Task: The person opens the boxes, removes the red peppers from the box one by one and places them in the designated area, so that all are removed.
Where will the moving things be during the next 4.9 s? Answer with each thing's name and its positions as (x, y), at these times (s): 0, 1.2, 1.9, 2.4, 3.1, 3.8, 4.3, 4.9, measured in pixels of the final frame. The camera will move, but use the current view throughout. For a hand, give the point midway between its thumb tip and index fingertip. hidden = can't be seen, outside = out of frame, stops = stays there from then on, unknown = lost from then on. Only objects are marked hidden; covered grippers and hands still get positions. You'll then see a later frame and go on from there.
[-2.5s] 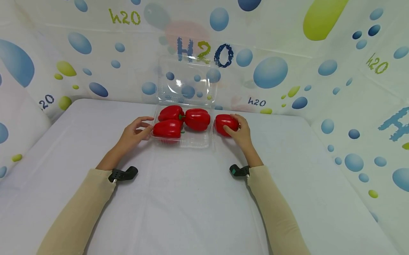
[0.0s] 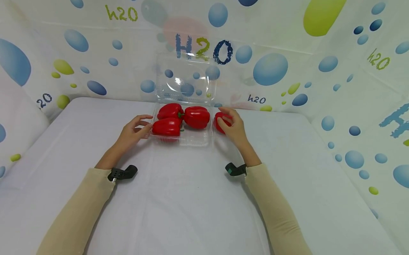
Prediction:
right hand: (214, 113) (204, 119) (196, 124) (189, 128) (180, 130) (172, 130) (171, 128) (168, 128)

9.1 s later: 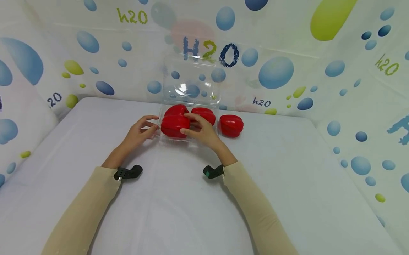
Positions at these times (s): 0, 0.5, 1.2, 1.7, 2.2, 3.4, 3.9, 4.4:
red bell pepper: (176, 126) (176, 126) (176, 125) (176, 125) (177, 123) (184, 124) (187, 124) (189, 124)
right hand: (179, 123) (180, 123) (180, 122) (179, 122) (180, 121) (188, 122) (190, 122) (194, 122)

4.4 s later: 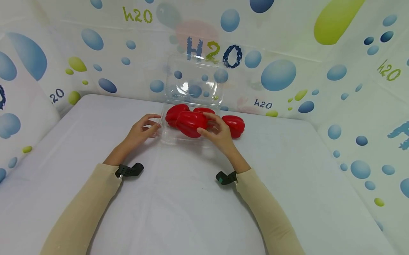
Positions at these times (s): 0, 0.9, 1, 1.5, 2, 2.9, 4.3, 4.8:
red bell pepper: (192, 124) (200, 124) (201, 124) (206, 123) (209, 124) (219, 123) (235, 126) (241, 126)
right hand: (197, 122) (205, 122) (206, 122) (212, 121) (215, 121) (224, 121) (241, 125) (246, 124)

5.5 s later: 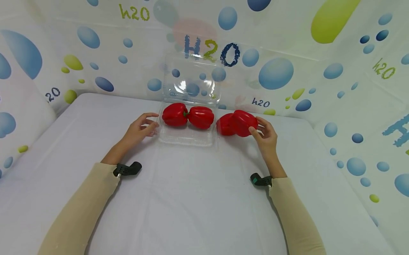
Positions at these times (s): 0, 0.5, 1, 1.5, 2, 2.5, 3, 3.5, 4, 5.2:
red bell pepper: (244, 123) (248, 123) (250, 123) (252, 124) (253, 125) stops
right hand: (249, 122) (252, 121) (255, 122) (257, 123) (258, 124) stops

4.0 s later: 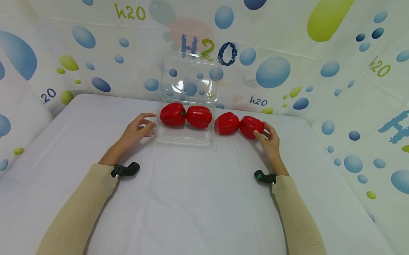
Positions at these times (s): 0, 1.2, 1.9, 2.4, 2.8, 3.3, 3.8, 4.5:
right hand: (254, 126) (255, 126) (257, 126) (259, 125) stops

